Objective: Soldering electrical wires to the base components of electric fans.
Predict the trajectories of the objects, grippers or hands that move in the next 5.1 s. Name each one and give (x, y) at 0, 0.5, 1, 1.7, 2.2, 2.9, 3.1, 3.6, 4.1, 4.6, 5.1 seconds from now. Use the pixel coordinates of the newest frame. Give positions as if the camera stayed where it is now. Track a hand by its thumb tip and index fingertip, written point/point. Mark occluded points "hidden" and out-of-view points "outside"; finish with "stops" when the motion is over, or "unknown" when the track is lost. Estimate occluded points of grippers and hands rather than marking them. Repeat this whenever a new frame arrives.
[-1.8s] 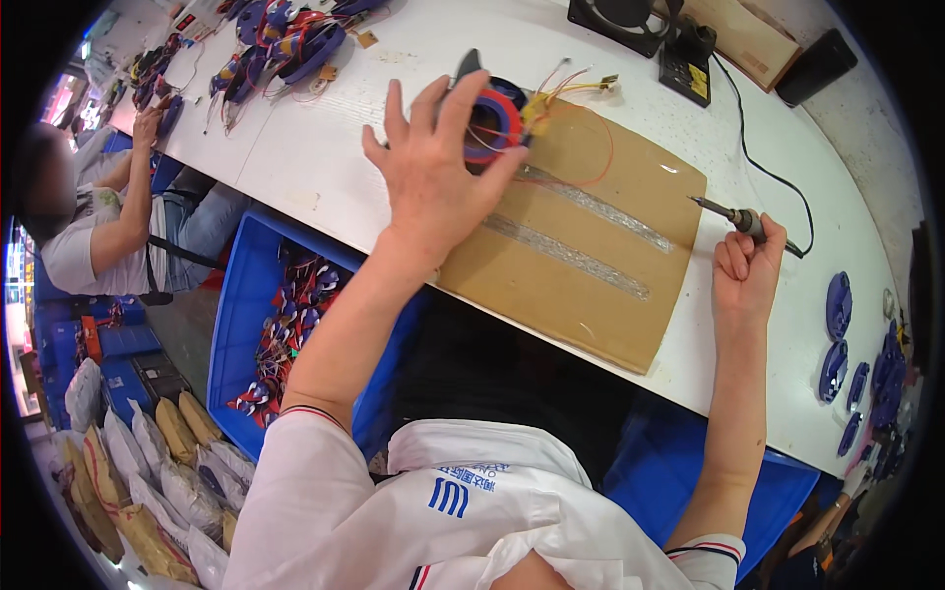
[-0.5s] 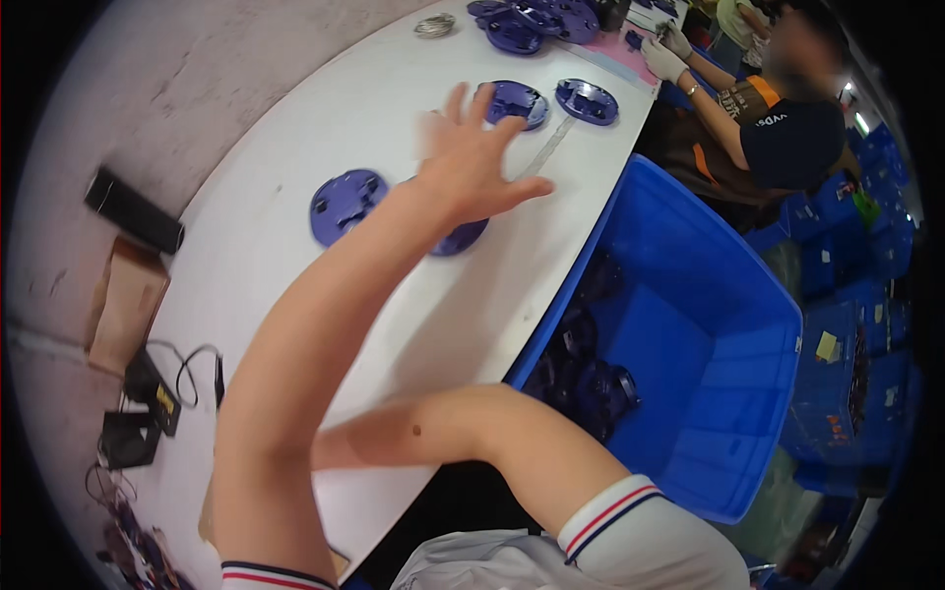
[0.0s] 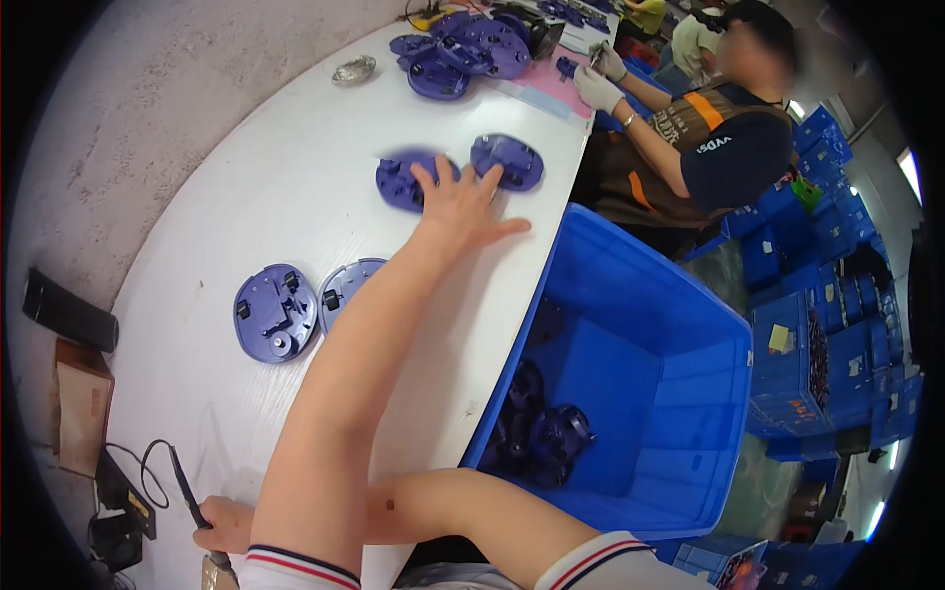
soldering iron: (211, 543) (220, 550) (207, 585) (190, 549) (182, 526) (199, 526) (201, 526) (188, 466) (174, 407) (181, 423) (195, 480)
purple round fan base: (276, 313) (276, 313) (276, 313) (240, 327) outside outside stops
purple round fan base: (415, 180) (304, 367) (270, 459) stops
purple round fan base: (506, 162) (416, 350) (387, 471) stops
left hand: (521, 224)/(496, 168) (425, 408)/(386, 346) (401, 411)/(347, 351) (251, 326)/(214, 298) outside outside outside outside outside unknown
right hand: (209, 545)/(213, 530) (215, 567)/(222, 558) outside/(251, 586) (310, 544)/(314, 542) (173, 536)/(179, 542) (191, 517)/(200, 527) (188, 516)/(200, 526) (185, 464)/(193, 466) (179, 406)/(182, 408) (186, 423)/(192, 427) (188, 471)/(193, 483)

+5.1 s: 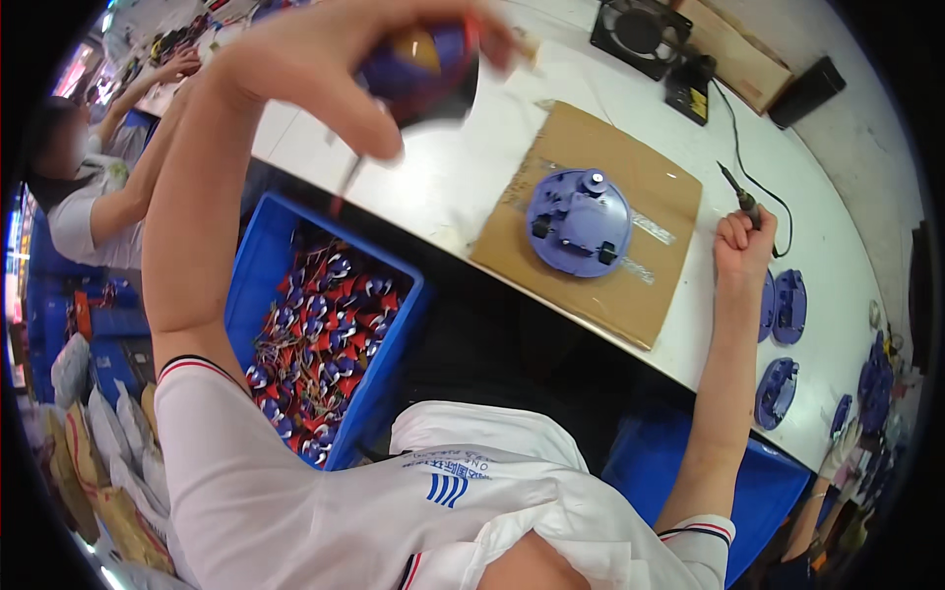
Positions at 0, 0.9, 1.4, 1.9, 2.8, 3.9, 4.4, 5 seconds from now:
soldering iron: (749, 205) (744, 203) (691, 212) (689, 212) (684, 211) (690, 211) (700, 215) (698, 220)
purple and red fan body with wires: (418, 66) (339, 90) stops
left hand: (366, 153)/(459, 61) (632, 175)/(633, 175) (566, 211)/(568, 203) (567, 220)/(573, 219) (571, 220)/(576, 219) (571, 220)/(576, 220) (520, 160)/(521, 153) (450, 5)/(444, 4)
right hand: (758, 203)/(748, 203) (758, 203)/(744, 201) (713, 201)/(694, 197) unknown

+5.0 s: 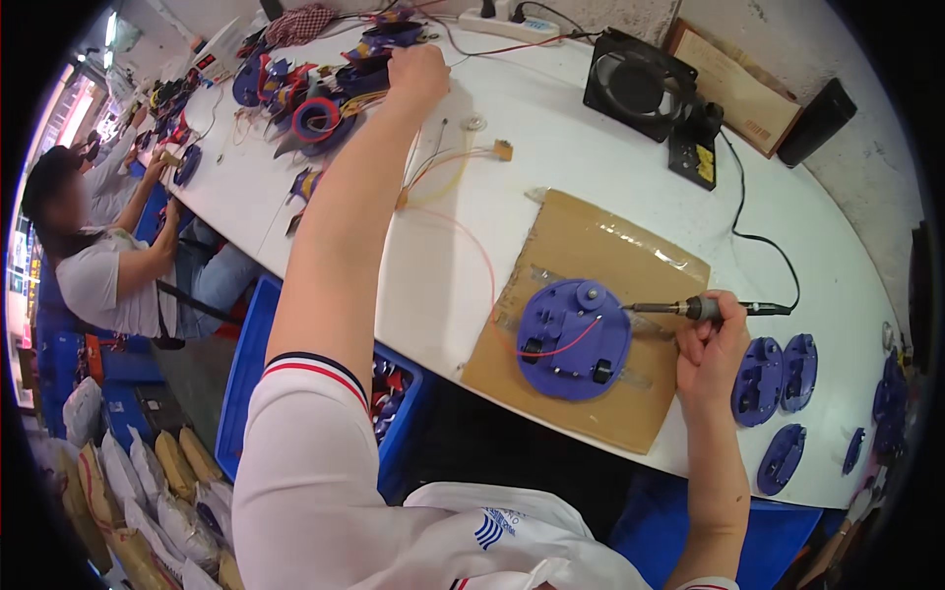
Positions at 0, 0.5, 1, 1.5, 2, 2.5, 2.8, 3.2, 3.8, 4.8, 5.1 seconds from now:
soldering iron: (703, 308) (701, 315) (669, 333) (659, 337) (659, 337) (660, 338) (659, 337) (666, 335) (710, 318) (734, 302) (731, 298)
purple round fan base: (574, 339) (574, 339) (574, 339) (574, 339) (574, 339) (574, 339) (574, 339) (574, 339) (574, 339) (574, 339) (488, 228)
purple and red fan body with wires: (306, 187) (306, 187) (306, 187) (306, 187) (306, 187) (306, 187) (306, 187) (306, 187) (306, 187) (355, 186) (455, 195)
left hand: (432, 66)/(425, 65) (467, 45)/(467, 47) (516, 374)/(521, 359) (533, 378)/(536, 388) unknown
right hand: (727, 294)/(708, 295) (726, 296)/(708, 300) (698, 312)/(677, 313) (689, 315)/(668, 314) unknown

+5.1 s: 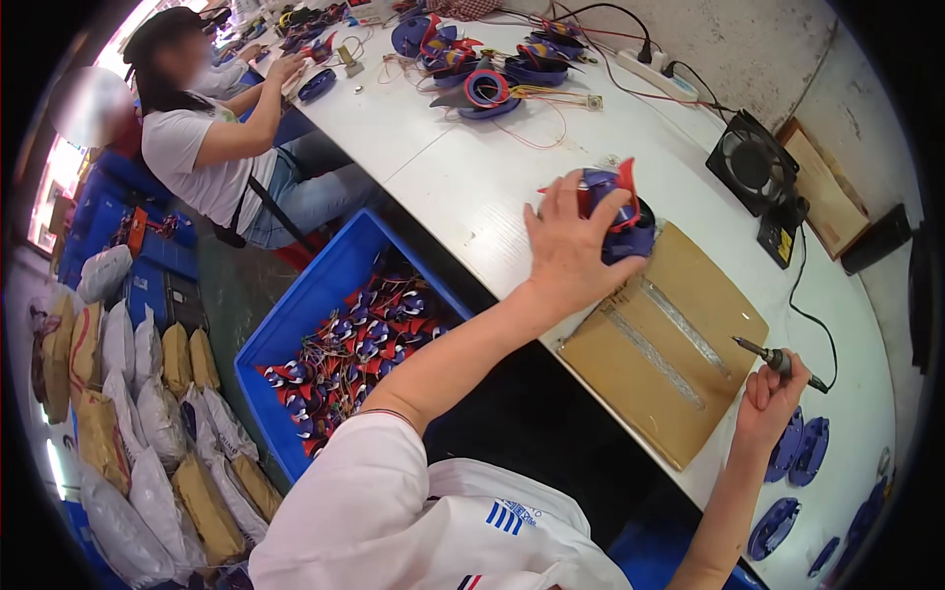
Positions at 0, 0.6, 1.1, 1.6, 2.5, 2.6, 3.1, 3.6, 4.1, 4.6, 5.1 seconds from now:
soldering iron: (778, 360) (775, 357) (851, 252) (833, 294) (802, 348) (801, 349) (820, 341) (821, 356) (792, 344) (804, 341) (816, 338)
purple round fan base: (620, 233) (404, 123) (390, 114) stops
purple round fan base: (783, 444) (783, 444) (794, 422) (768, 437) (658, 334) (661, 330) (662, 346) stops
purple and red fan body with wires: (605, 196) (405, 107) (403, 100) (403, 100) (403, 100) (403, 100) (403, 100) (403, 100) (403, 100) (403, 100) hidden
purple and red fan body with wires: hidden hidden hidden hidden hidden hidden hidden (279, 380) (238, 330) (245, 191) (518, 189)
left hand: (619, 254)/(615, 194) (434, 124)/(407, 98) (763, 440)/(798, 406) (740, 456)/(794, 406) (638, 370)/(695, 308) (648, 371)/(697, 304) (462, 291)/(448, 247) (311, 386)/(294, 367) (226, 326)/(239, 315) (177, 236)/(271, 149) (503, 207)/(540, 170)
right hand: (796, 358)/(785, 353) (786, 350)/(786, 339) (864, 258)/(855, 267) (890, 293)/(882, 296) (817, 349)/(805, 343) (815, 350)/(805, 344) (826, 344)/(819, 347) (819, 357)/(812, 361) (805, 344)/(797, 339) unknown

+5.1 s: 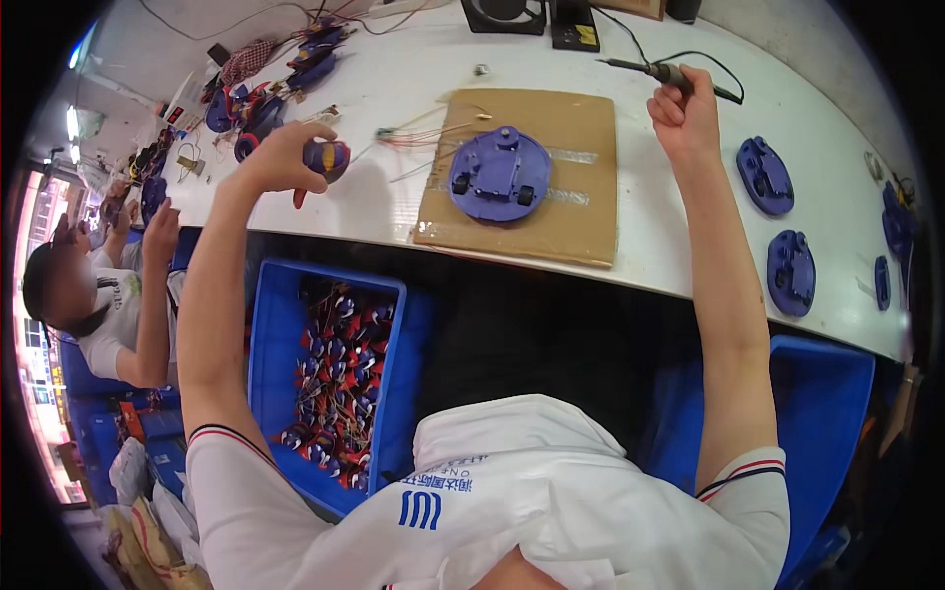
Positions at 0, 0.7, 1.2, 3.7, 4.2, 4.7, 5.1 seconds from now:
soldering iron: (667, 74) (637, 87) (613, 122) hidden (604, 135) (610, 132) (620, 128)
left hand: (318, 177)/(333, 134) (452, 298)/(473, 275) (447, 308)/(459, 293) (493, 190)/(493, 178) (494, 190)/(494, 178) (494, 191)/(494, 177) (429, 201)/(424, 186)
right hand: (685, 71)/(675, 78) (649, 74)/(631, 78) (629, 106)/(611, 111) unknown

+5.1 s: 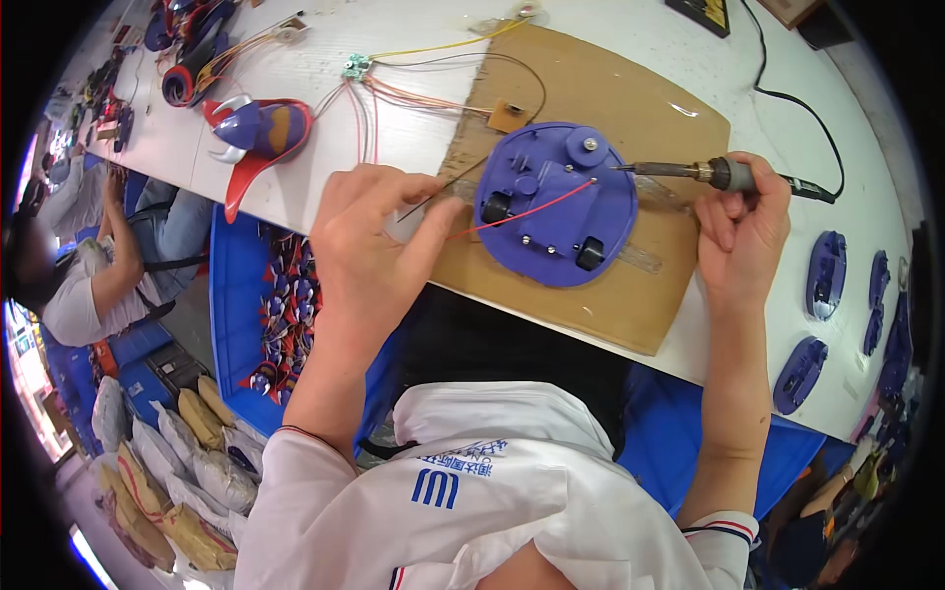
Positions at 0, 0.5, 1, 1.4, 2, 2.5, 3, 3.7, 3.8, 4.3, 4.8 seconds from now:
soldering iron: (731, 174) (745, 179) (675, 209) (674, 214) (673, 216) (676, 215) (679, 215) (691, 212) (701, 210) (775, 200) (769, 195)
purple round fan base: (555, 204) (555, 204) (555, 204) (555, 204) (555, 204) (555, 204) (555, 204) (555, 204) (555, 204) (566, 204) (405, 133)
left hand: (439, 206)/(434, 185) (412, 200)/(410, 172) (423, 225)/(435, 187) (419, 209)/(433, 181) (490, 265)/(492, 268) unknown
right hand: (760, 162)/(731, 149) (772, 165)/(744, 153) (719, 183)/(686, 177) (717, 190)/(684, 185) (716, 189)/(686, 185) unknown

